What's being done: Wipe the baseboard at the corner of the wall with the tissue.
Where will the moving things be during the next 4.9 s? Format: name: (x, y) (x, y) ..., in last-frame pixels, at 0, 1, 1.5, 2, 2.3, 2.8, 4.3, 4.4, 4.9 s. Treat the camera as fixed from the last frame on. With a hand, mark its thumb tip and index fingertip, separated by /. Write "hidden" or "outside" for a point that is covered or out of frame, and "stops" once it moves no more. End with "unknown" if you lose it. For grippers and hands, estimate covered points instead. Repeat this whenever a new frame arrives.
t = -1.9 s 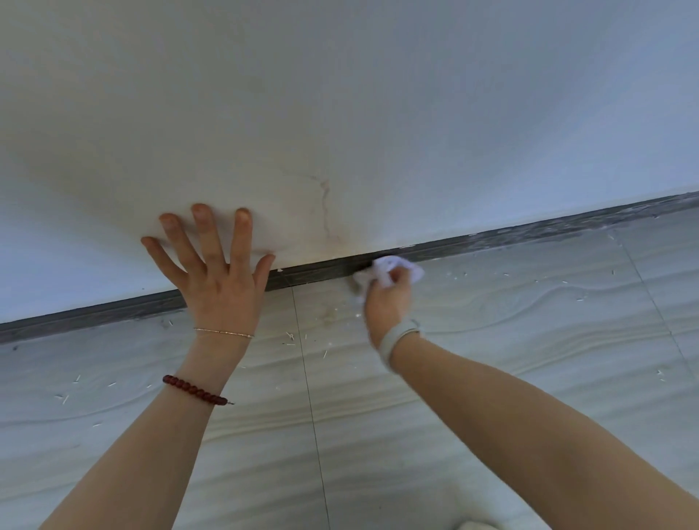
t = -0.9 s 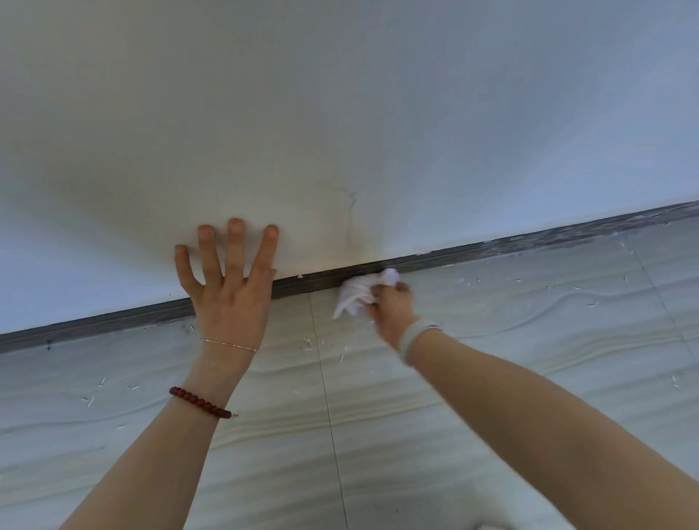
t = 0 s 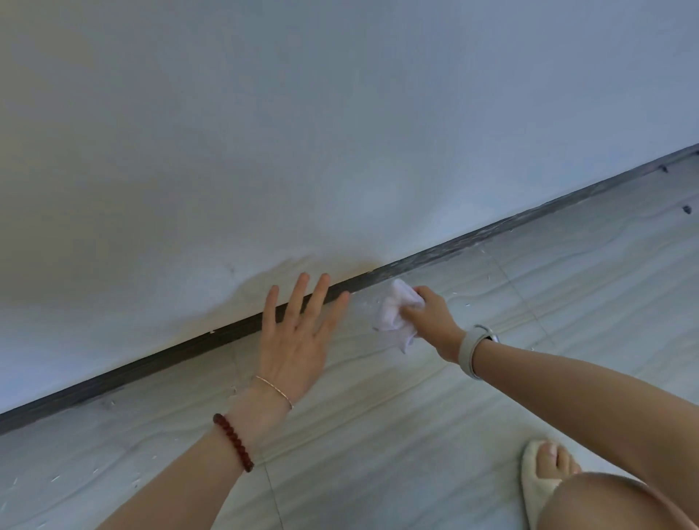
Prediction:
white tissue: (395, 309) (373, 289) (484, 243) (408, 276) (466, 250) (426, 273) (477, 270) (489, 271) (537, 264)
left hand: (306, 330)/(338, 285) (348, 261)/(355, 224) (357, 254)/(356, 224) (344, 259)/(352, 228) (345, 257)/(353, 227) (340, 260)/(349, 229) (471, 271)/(467, 252) (479, 266)/(478, 259) (510, 244)/(472, 230)
right hand: (406, 307)/(400, 299) (377, 290)/(374, 285) (485, 249)/(489, 244) (416, 272)/(420, 267) (471, 254)/(464, 247) (431, 273)/(432, 268) (490, 255)/(479, 250) (513, 258)/(497, 241) (548, 255)/(561, 203)

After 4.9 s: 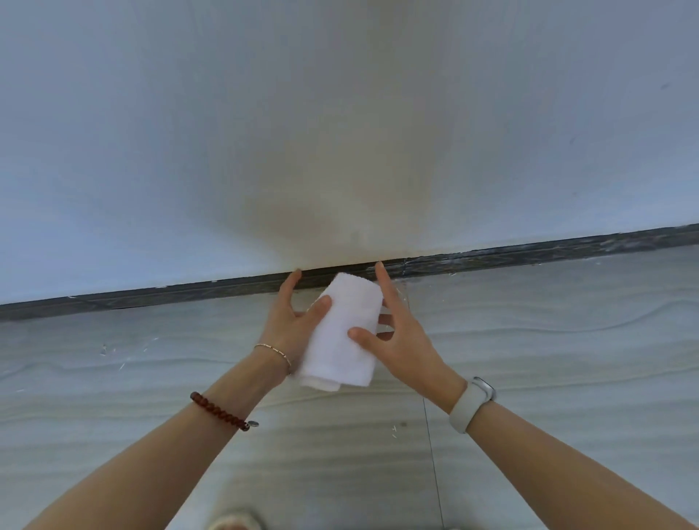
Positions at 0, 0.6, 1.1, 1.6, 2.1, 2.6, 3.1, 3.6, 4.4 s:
white tissue: (342, 330) (380, 345) (381, 303) (362, 286) (383, 283) (485, 278) (381, 286) (482, 300) (531, 286)
left hand: (328, 294)/(301, 265) (373, 342)/(371, 318) (319, 275)/(275, 244) (322, 236)/(237, 224) (323, 243)/(247, 225) (328, 260)/(279, 228) (323, 254)/(274, 226) (370, 291)/(378, 242) (443, 238)/(487, 187)
right hand: (346, 323)/(379, 259) (386, 341)/(389, 321) (391, 286)/(397, 281) (379, 281)/(379, 281) (387, 279)/(384, 281) (489, 285)/(491, 284) (387, 286)/(393, 284) (495, 289)/(494, 289) (542, 286)/(535, 276)

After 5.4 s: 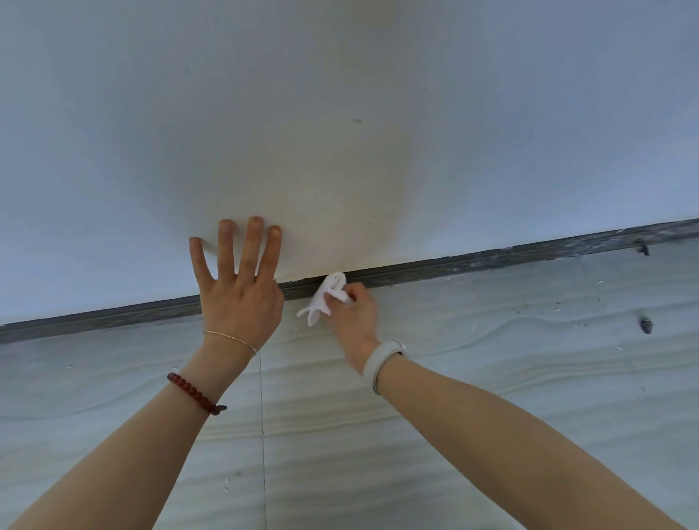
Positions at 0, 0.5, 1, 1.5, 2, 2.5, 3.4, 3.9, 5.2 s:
white tissue: (325, 296) (488, 273) (494, 273) (482, 274) (472, 281) (577, 254) (659, 262) (577, 259) (637, 251)
left hand: (262, 271)/(270, 222) (360, 275)/(408, 240) (377, 269)/(418, 235) (443, 225)/(482, 211) (513, 236)/(530, 214) (527, 237)/(551, 200) (610, 215)/(638, 192) (625, 217)/(674, 187) (679, 201)/(695, 185)
right hand: (329, 295)/(335, 297) (494, 278)/(495, 276) (500, 278)/(501, 273) (493, 265)/(507, 269) (480, 275)/(483, 271) (574, 255)/(590, 259) (682, 252)/(673, 254) (568, 261)/(584, 264) (642, 247)/(656, 248)

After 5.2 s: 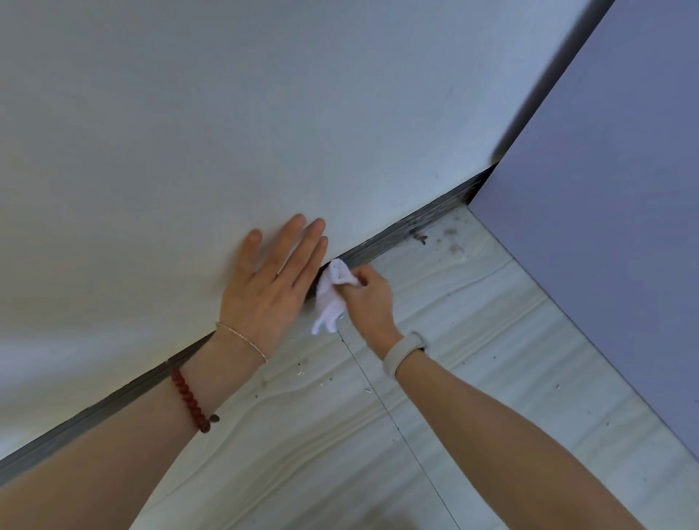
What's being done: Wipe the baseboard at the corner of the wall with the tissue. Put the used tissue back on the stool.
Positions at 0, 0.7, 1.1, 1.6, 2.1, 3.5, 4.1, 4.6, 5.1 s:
white tissue: (332, 293) (362, 278) (404, 249) (444, 221) (458, 211) (317, 302) outside hidden hidden
left hand: (298, 256)/(314, 227) (297, 258)/(322, 232) (356, 217)/(387, 190) (360, 213)/(384, 189) (359, 212)/(383, 189) (110, 360)/(145, 317) outside unknown
right hand: (342, 281)/(342, 286) (376, 263)/(369, 259) (416, 236)/(415, 239) (455, 225)/(452, 213) (468, 208)/(464, 208) (328, 301)/(325, 299) outside/(103, 495) unknown

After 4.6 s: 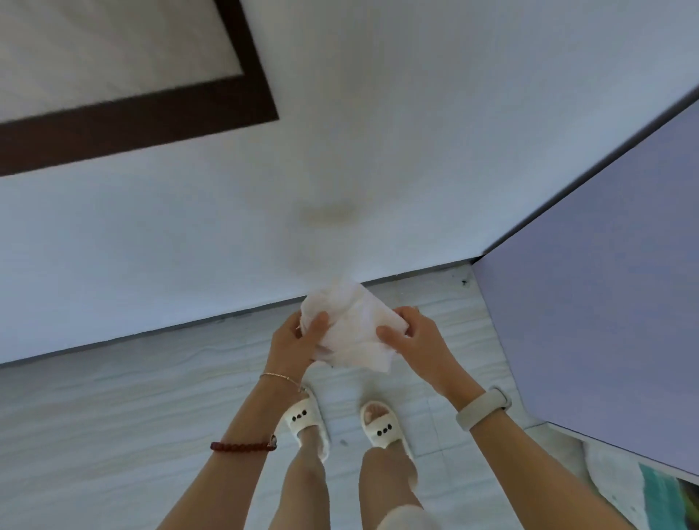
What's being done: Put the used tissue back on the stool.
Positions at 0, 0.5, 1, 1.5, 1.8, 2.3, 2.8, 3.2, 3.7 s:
white tissue: (349, 325) outside outside hidden hidden hidden hidden hidden hidden
left hand: (325, 313)/(327, 313) outside unknown
right hand: (375, 328)/(379, 321) outside outside unknown

